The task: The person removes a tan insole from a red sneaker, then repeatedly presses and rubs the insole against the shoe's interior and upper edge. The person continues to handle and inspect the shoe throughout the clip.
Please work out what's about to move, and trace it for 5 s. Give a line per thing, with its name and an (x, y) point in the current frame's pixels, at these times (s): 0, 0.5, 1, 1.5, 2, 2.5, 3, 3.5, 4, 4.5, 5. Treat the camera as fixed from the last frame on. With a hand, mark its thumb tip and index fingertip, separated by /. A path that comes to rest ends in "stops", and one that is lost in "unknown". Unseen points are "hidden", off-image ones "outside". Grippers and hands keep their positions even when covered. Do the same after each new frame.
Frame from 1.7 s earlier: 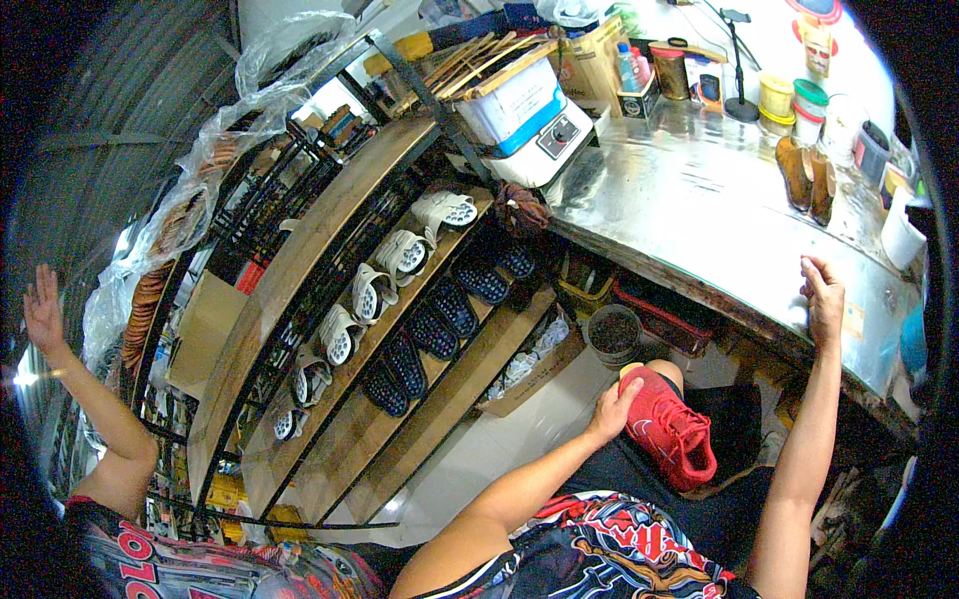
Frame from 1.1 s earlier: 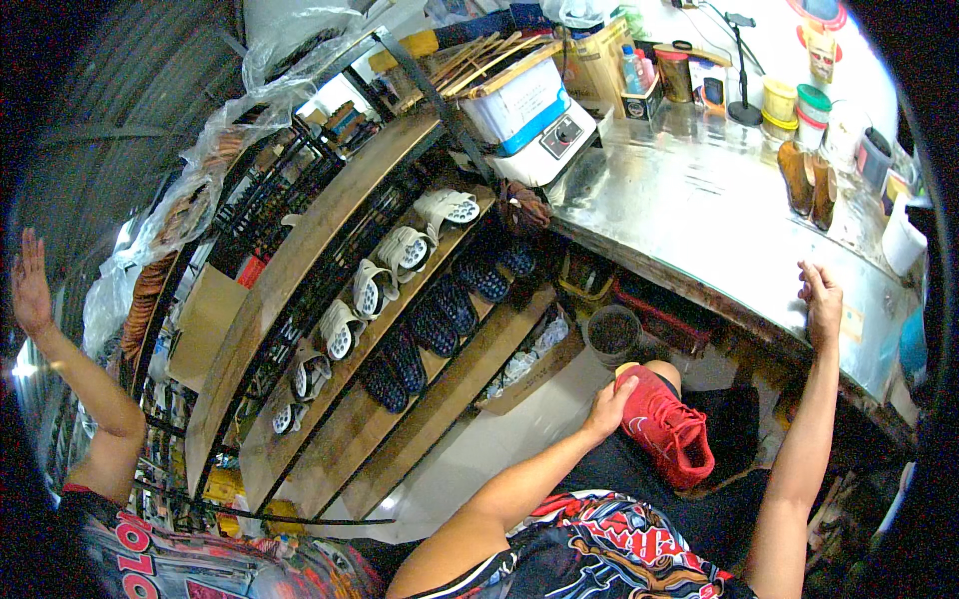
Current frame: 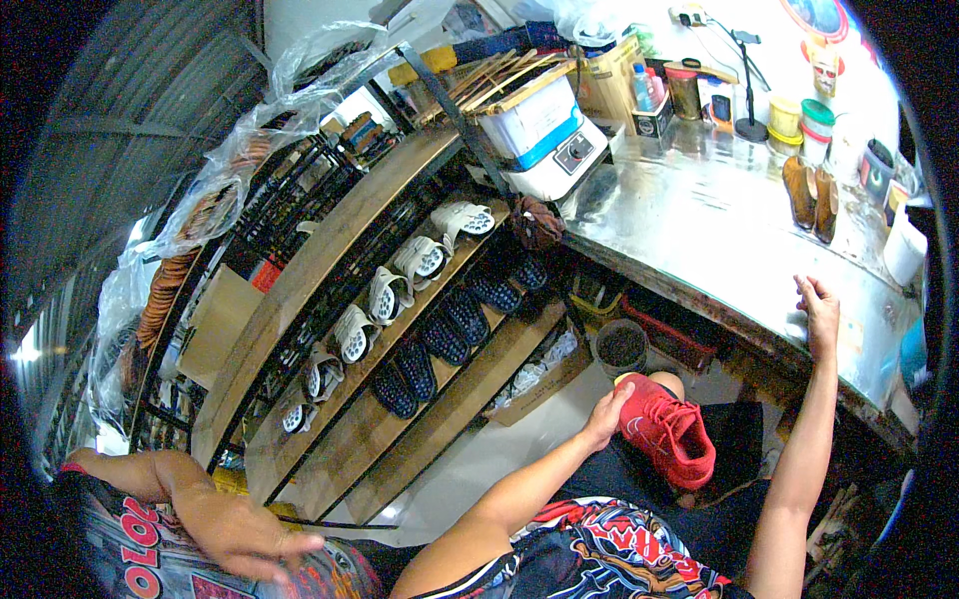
red sneaker: (665, 430) (663, 430) (662, 430) (663, 429) (665, 429) (664, 431) (663, 430) (706, 424) (718, 429) hidden hidden
tan insole piece with curved strip: (622, 379) (622, 378) (621, 378) (621, 378) (620, 380) (620, 381) (621, 371) (692, 332) (707, 385) (716, 429) (718, 420)
left hand: (629, 383)/(640, 385) (628, 382)/(641, 386) (626, 381)/(641, 388) (626, 382)/(640, 386) (626, 381)/(635, 381) (626, 382)/(637, 382) (628, 376)/(631, 372) (693, 348)/(709, 350) (679, 362)/(717, 372) (723, 413)/(729, 420) (717, 412)/(728, 411)
right hand: (800, 277)/(797, 280) (796, 281)/(796, 278) (799, 279)/(796, 278) (798, 279)/(796, 278) (799, 279)/(796, 278) (800, 279)/(796, 279) (792, 288)/(796, 289) (692, 527)/(749, 465) (687, 512)/(749, 459) unknown

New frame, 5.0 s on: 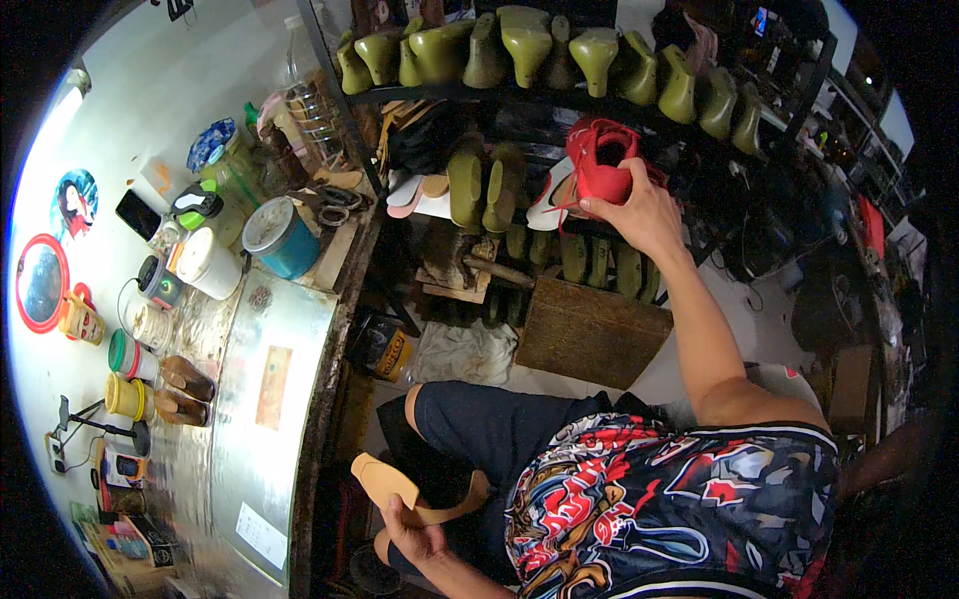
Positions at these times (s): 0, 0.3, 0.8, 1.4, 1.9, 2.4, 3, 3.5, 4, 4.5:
red sneaker: (602, 162) (583, 168) (259, 457) (242, 479) stops
tan insole piece with curved strip: (399, 491) (395, 477) (404, 546) (422, 541) (422, 546) (423, 544) (418, 556) (422, 548) stops
left hand: (391, 500)/(388, 481) (394, 495)/(383, 475) (415, 561)/(405, 547) (419, 553)/(420, 539) (422, 555)/(421, 544) (422, 555)/(422, 544) (416, 567)/(418, 555) (417, 558)/(418, 548) stops
right hand: (586, 205)/(624, 167) (577, 214)/(616, 172) (327, 490)/(287, 441) (320, 410)/(302, 400) (312, 396)/(295, 407) (363, 329)/(351, 325) (443, 304)/(448, 263) (448, 328)/(456, 322) (321, 422)/(277, 402) (337, 421)/(310, 409)

